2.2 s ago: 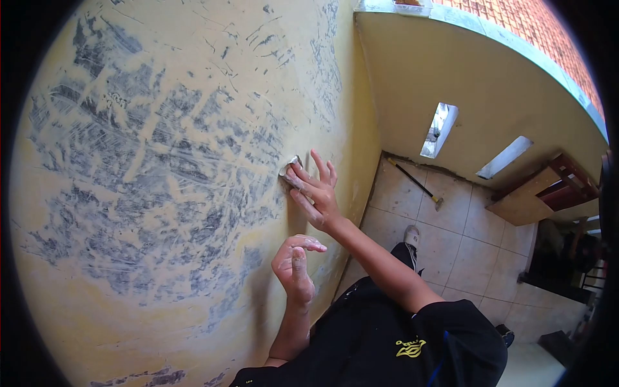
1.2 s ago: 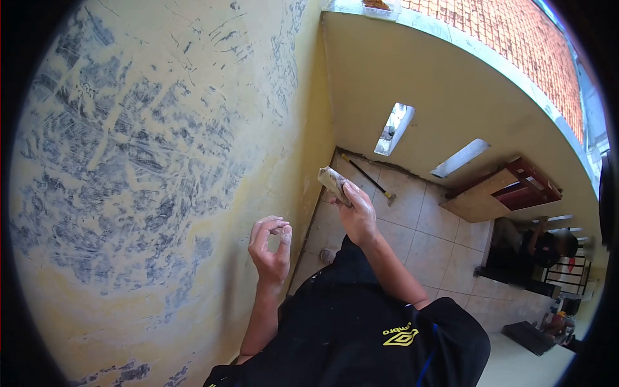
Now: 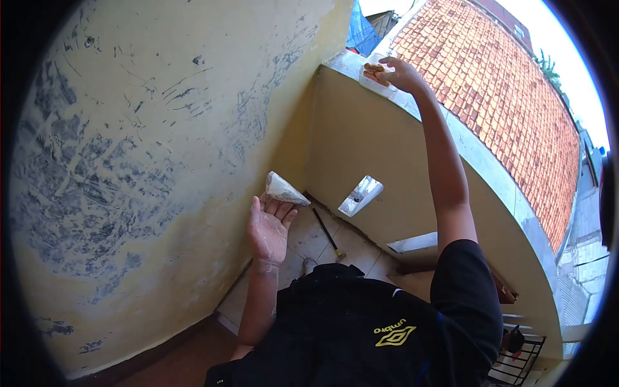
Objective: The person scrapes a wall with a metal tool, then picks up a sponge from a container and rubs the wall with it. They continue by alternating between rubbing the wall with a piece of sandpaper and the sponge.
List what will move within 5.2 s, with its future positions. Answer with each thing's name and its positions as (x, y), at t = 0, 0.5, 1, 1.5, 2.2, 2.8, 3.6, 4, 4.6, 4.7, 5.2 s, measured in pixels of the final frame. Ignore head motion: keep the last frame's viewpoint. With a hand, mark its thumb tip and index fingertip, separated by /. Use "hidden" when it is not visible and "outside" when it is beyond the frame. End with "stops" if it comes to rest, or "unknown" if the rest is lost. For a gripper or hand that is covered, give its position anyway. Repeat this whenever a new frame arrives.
folded gray sandpaper: (283, 190) (248, 202) (247, 197) (256, 189) (226, 182) (208, 209) (218, 226) (198, 247) (174, 262) (172, 264) (171, 267)
crumpled orange sponge: (375, 72) (375, 65) (386, 55) (388, 50) (230, 192) (209, 224) (230, 234) (220, 210) (209, 204) (212, 199) (188, 215)
left hand: (251, 198)/(272, 188) (222, 214)/(236, 204) (227, 209)/(241, 199) (232, 199)/(247, 191) (221, 198)/(226, 193) (202, 226)/(207, 222) (210, 236)/(218, 223) (186, 254)/(193, 248) (165, 270)/(170, 263) (164, 273)/(169, 265) (161, 273)/(165, 265)
right hand: (376, 74)/(382, 60) (375, 70)/(372, 60) (376, 45)/(381, 44) (375, 41)/(384, 42) (227, 197)/(226, 180) (206, 227)/(208, 214) (230, 233)/(232, 226) (224, 208)/(224, 194) (209, 208)/(211, 200) (216, 193)/(219, 186) (192, 218)/(187, 209)

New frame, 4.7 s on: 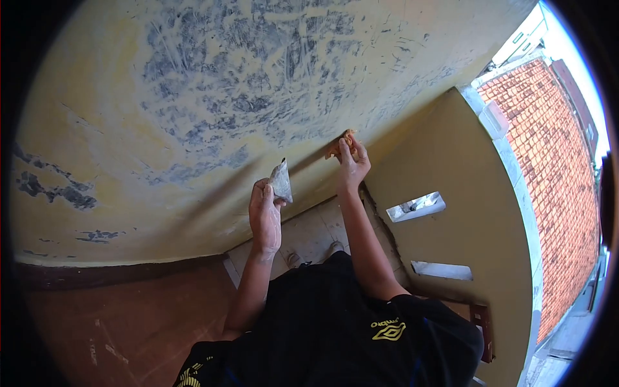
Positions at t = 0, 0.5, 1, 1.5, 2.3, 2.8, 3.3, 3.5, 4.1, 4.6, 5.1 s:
folded gray sandpaper: (281, 183) (280, 185) (267, 192) (264, 201) (269, 198) (273, 202) (287, 195) (272, 201) (300, 206) (295, 219) (295, 239)
crumpled orange sponge: (343, 143) (326, 143) (305, 96) (329, 43) outside (345, 123) outside (349, 126) hidden (338, 154) (378, 248)
left hand: (267, 187)/(274, 182) (263, 185)/(272, 180) (248, 199)/(260, 189) (244, 210)/(253, 197) (250, 206)/(260, 194) (250, 205)/(262, 196) (265, 197)/(279, 188) (250, 205)/(262, 195) (281, 203)/(293, 199) (277, 214)/(282, 214) (282, 239)/(285, 237)
right hand: (343, 141)/(347, 136) (318, 149)/(320, 139) (307, 108)/(304, 96) unknown

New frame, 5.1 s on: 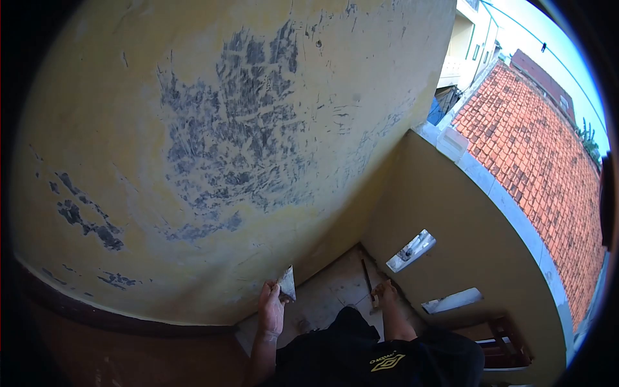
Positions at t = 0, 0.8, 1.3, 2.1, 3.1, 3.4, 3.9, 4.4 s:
folded gray sandpaper: (287, 284) (366, 238) (352, 242) (355, 243) (368, 239) (364, 242) (339, 56) (300, 70)
crumpled orange sponge: (378, 295) (469, 134) (452, 140) stops
left hand: (276, 285)/(278, 284) (355, 238)/(357, 236) (341, 246)/(342, 243) (337, 246)/(336, 243) (352, 242)/(348, 241) (349, 244)/(347, 242) (317, 125)/(312, 119) (278, 17)/(278, 5)
right hand: (383, 278)/(382, 283) (465, 136)/(471, 129) (432, 153)/(431, 147) (373, 233)/(353, 235) (384, 233)/(366, 229) (380, 233)/(362, 230) (341, 79)/(330, 56) (310, 86)/(293, 73)

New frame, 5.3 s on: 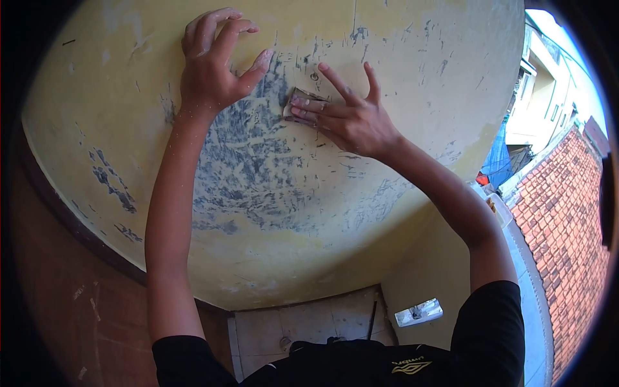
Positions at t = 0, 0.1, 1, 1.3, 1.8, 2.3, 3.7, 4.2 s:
folded gray sandpaper: (303, 107) (320, 68) (281, 114) (302, 84) (307, 84) (296, 88) (281, 54) (302, 71)
left hand: (261, 51)/(254, 27) (262, 51)/(256, 28) (271, 59)/(255, 30) (267, 48)/(257, 30) (278, 124)/(293, 99) (306, 184)/(295, 102) (302, 142)/(284, 63) (314, 157)/(308, 85)
right hand: (316, 128)/(300, 116) (325, 89)/(312, 73) (291, 141)/(279, 114) (308, 119)/(294, 92) (333, 102)/(305, 91) (325, 111)/(305, 105) (348, 59)/(337, 30) (347, 62)/(339, 33)

